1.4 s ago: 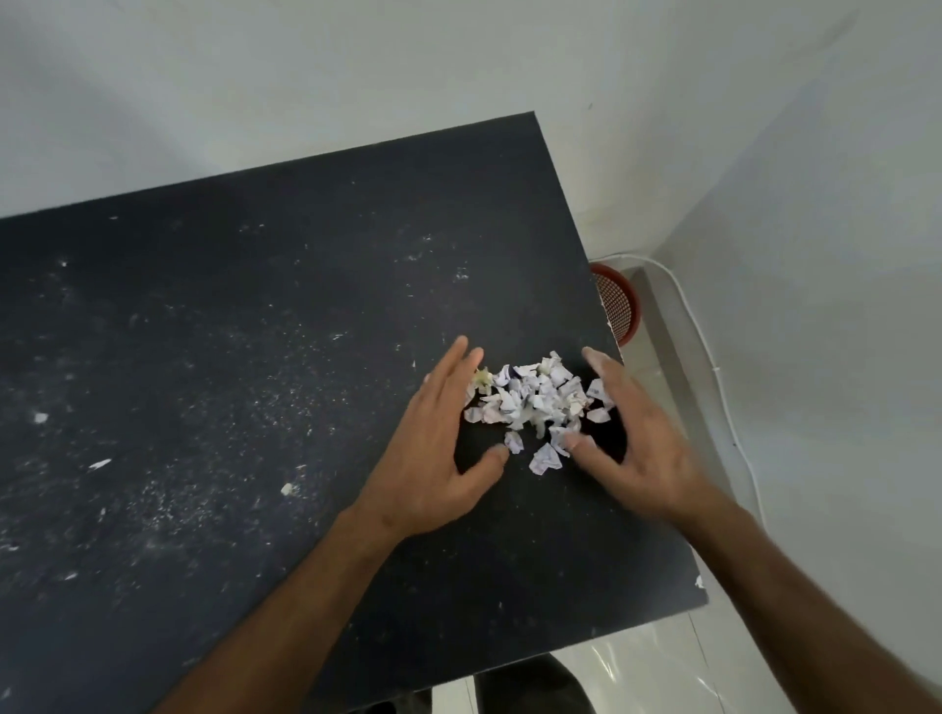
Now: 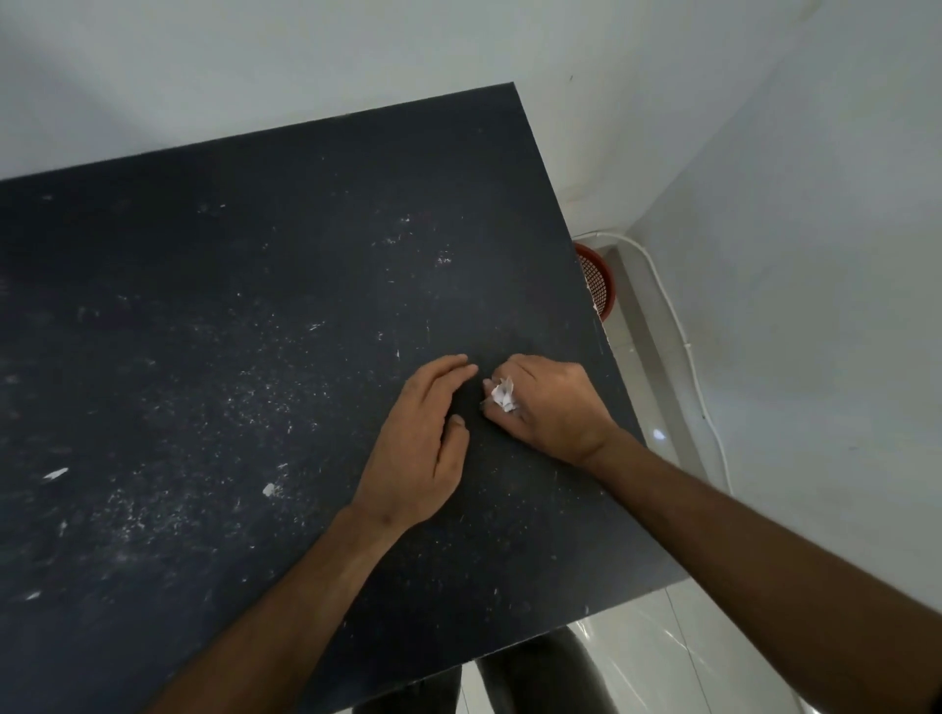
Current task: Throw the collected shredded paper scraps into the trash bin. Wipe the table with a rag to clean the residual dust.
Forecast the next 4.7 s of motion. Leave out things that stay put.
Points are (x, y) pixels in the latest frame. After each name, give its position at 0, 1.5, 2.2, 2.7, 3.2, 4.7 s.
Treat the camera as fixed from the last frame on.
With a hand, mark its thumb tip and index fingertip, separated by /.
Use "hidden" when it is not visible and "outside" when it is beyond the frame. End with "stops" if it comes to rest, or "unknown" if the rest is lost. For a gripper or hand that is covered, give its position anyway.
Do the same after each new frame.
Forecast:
white shredded paper scraps: (518, 397) (583, 275) (570, 285) (570, 285) hidden hidden
left hand: (455, 417)/(468, 366) (611, 220)/(590, 238) (599, 220)/(584, 237) (609, 210)/(592, 177) (189, 444)/(148, 365) outside
right hand: (481, 400)/(499, 389) (587, 272)/(577, 277) (584, 272)/(584, 271) (623, 191)/(614, 172) (317, 347)/(323, 281) outside

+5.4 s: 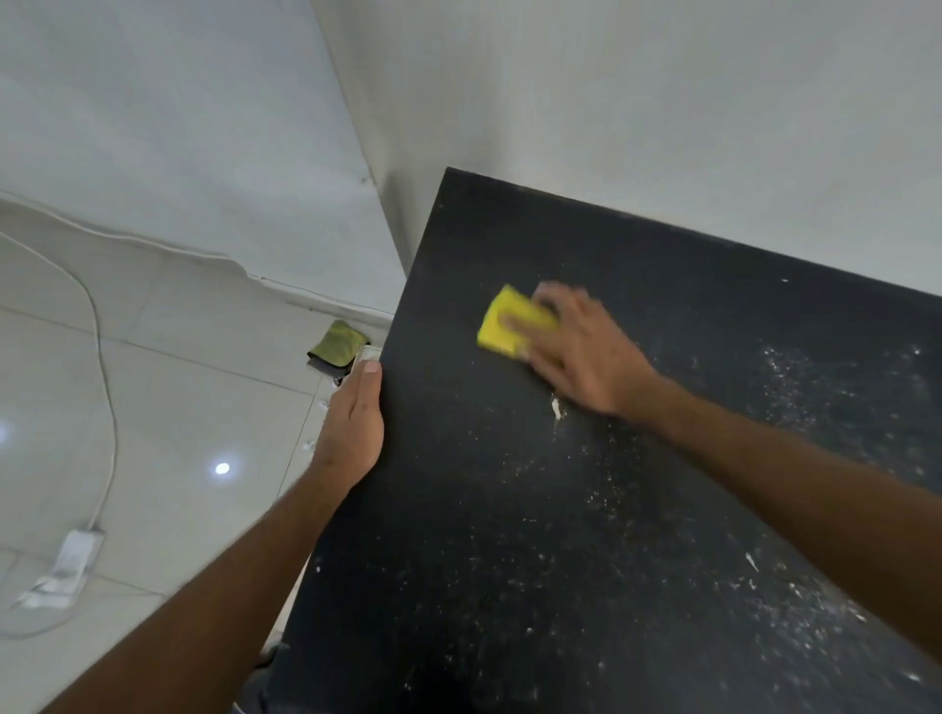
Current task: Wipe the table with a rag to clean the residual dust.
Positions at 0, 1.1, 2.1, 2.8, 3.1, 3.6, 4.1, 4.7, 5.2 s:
yellow and black rag: (527, 327) outside outside (909, 608) (726, 580) (829, 458) (840, 396) (770, 271) (715, 256)
left hand: (368, 363)/(396, 363) (506, 447)/(479, 403) (522, 452)/(484, 404) (472, 436)/(466, 392) (463, 428)/(456, 379) (465, 425)/(455, 387) (455, 419)/(442, 381) (460, 420)/(448, 382) (484, 433)/(468, 382)
right hand: (525, 348)/(509, 315) outside outside/(688, 664) (813, 551)/(826, 518) (618, 499)/(617, 463) (745, 431)/(754, 409) (787, 381)/(808, 362) (734, 273)/(740, 255) (690, 269)/(686, 238)

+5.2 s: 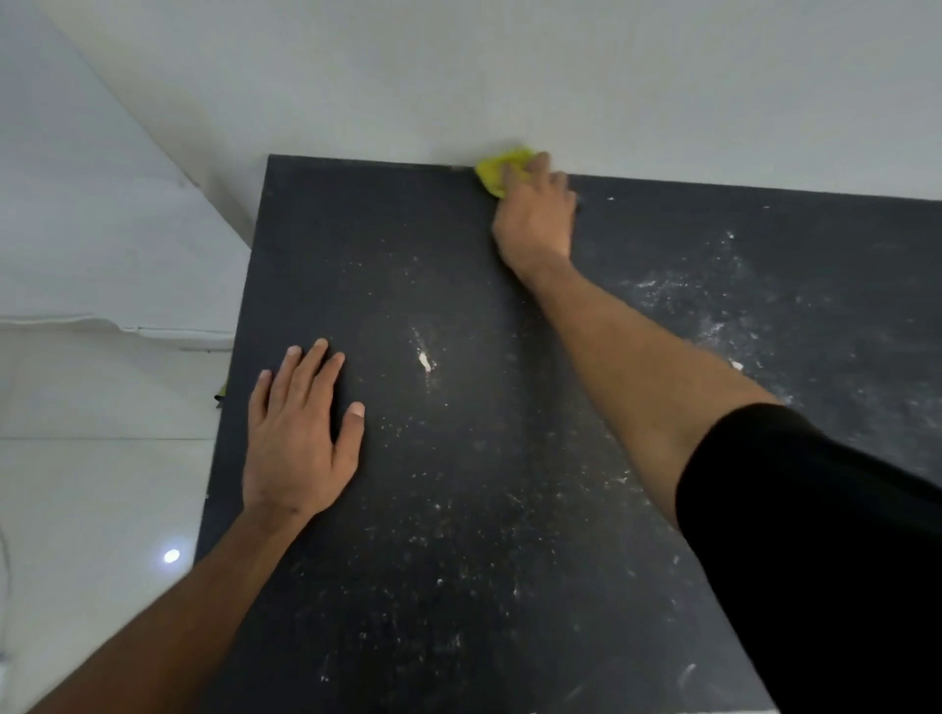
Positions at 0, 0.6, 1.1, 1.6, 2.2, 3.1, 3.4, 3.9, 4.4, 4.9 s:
yellow and black rag: (512, 175) (506, 289) (634, 418) (804, 482) (892, 588) outside outside outside outside outside
left hand: (353, 401)/(331, 357) (448, 371)/(443, 343) (594, 388)/(595, 374) (718, 440)/(707, 411) (767, 466)/(736, 423) (890, 482)/(863, 442) (887, 482)/(863, 443) (850, 448)/(826, 413) (792, 403)/(764, 366) (779, 394)/(757, 363)
right hand: (520, 204)/(513, 178) (512, 325)/(505, 294) (634, 460)/(625, 419) (809, 520)/(804, 481) (895, 617)/(910, 576) outside outside outside outside outside

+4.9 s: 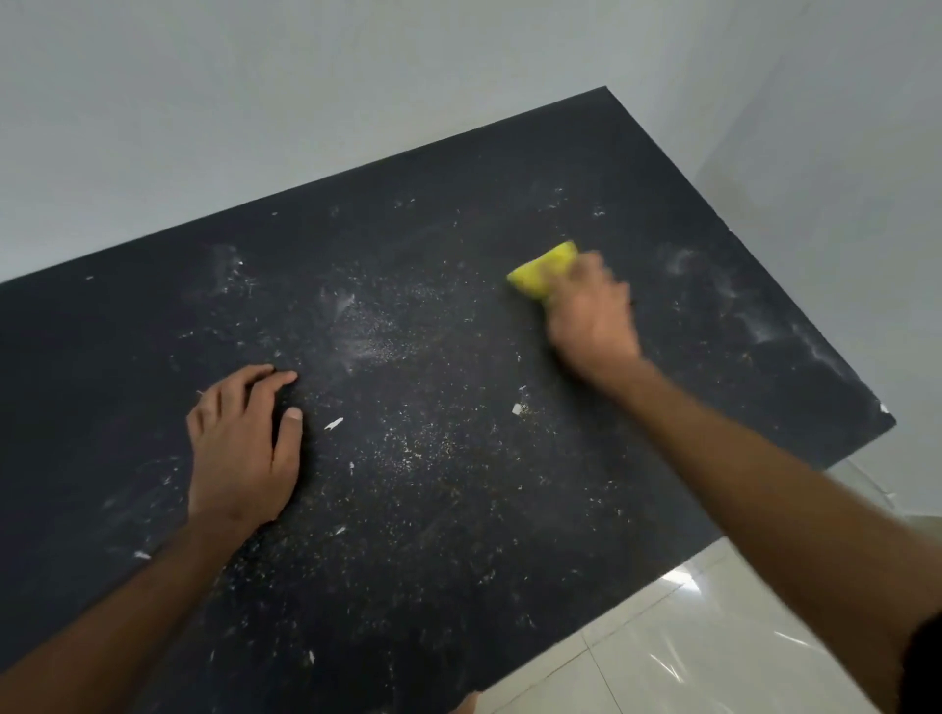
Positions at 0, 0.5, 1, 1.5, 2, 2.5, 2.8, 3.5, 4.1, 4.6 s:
yellow and black rag: (552, 275) (417, 301) (237, 375) (123, 346) (213, 226) (504, 145) (351, 268) (641, 272) (740, 314) (788, 411)
left hand: (289, 409)/(286, 380) (254, 399)/(261, 375) (148, 376)/(162, 355) (57, 348)/(66, 323) (110, 355)/(116, 334) (257, 303)/(273, 291) (303, 208)/(316, 210) (478, 265)/(462, 240) (533, 244)/(504, 224) (534, 238)/(505, 223)
right hand: (564, 303)/(556, 280) (434, 327)/(418, 310) (263, 400)/(248, 377) (137, 386)/(123, 368) (233, 253)/(229, 237) (511, 155)/(509, 152) (360, 301)/(348, 281) (641, 276)/(632, 258) (766, 314)/(749, 288) (793, 411)/(776, 384)

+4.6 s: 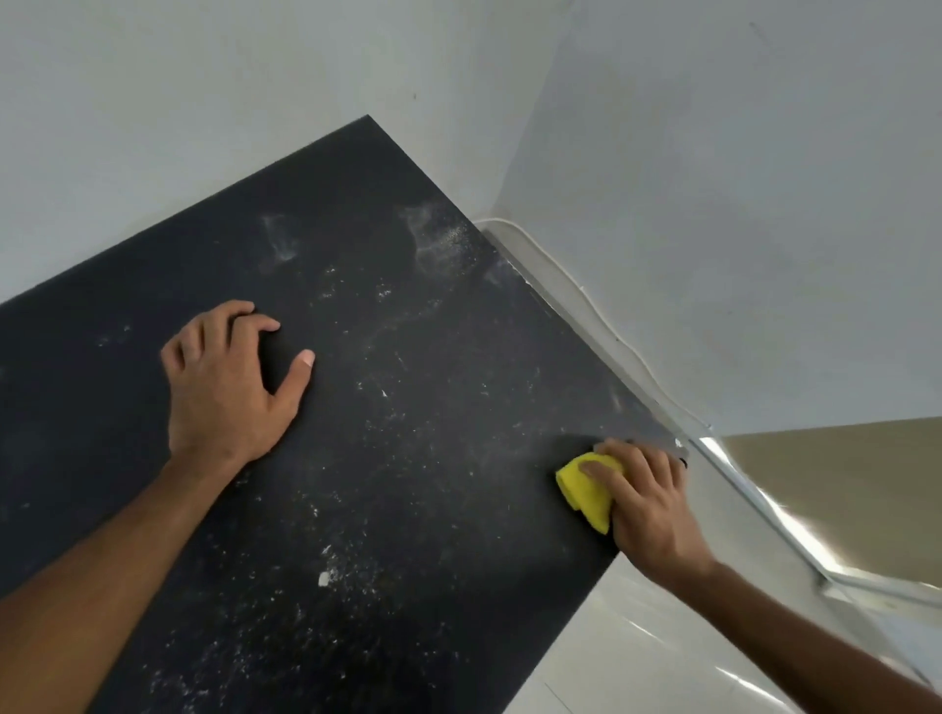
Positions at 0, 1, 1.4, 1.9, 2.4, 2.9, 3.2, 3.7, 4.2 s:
yellow and black rag: (599, 487) (325, 284) (368, 164) (427, 143) (480, 167) (351, 260) (485, 222) (456, 261) (23, 560)
left hand: (304, 354)/(267, 331) (253, 344)/(223, 325) (234, 343)/(206, 311) (211, 341)/(165, 320) (217, 344)/(168, 319) (213, 345)/(167, 319) (213, 345)/(168, 320) (255, 402)/(254, 389) (28, 560)/outside
right hand: (603, 487)/(587, 457) (359, 308)/(330, 270) (382, 180)/(377, 154) (442, 155)/(438, 128) (488, 198)/(487, 167) (386, 292)/(375, 279) (510, 244)/(503, 226) (480, 288)/(471, 261) (18, 475)/(2, 523)

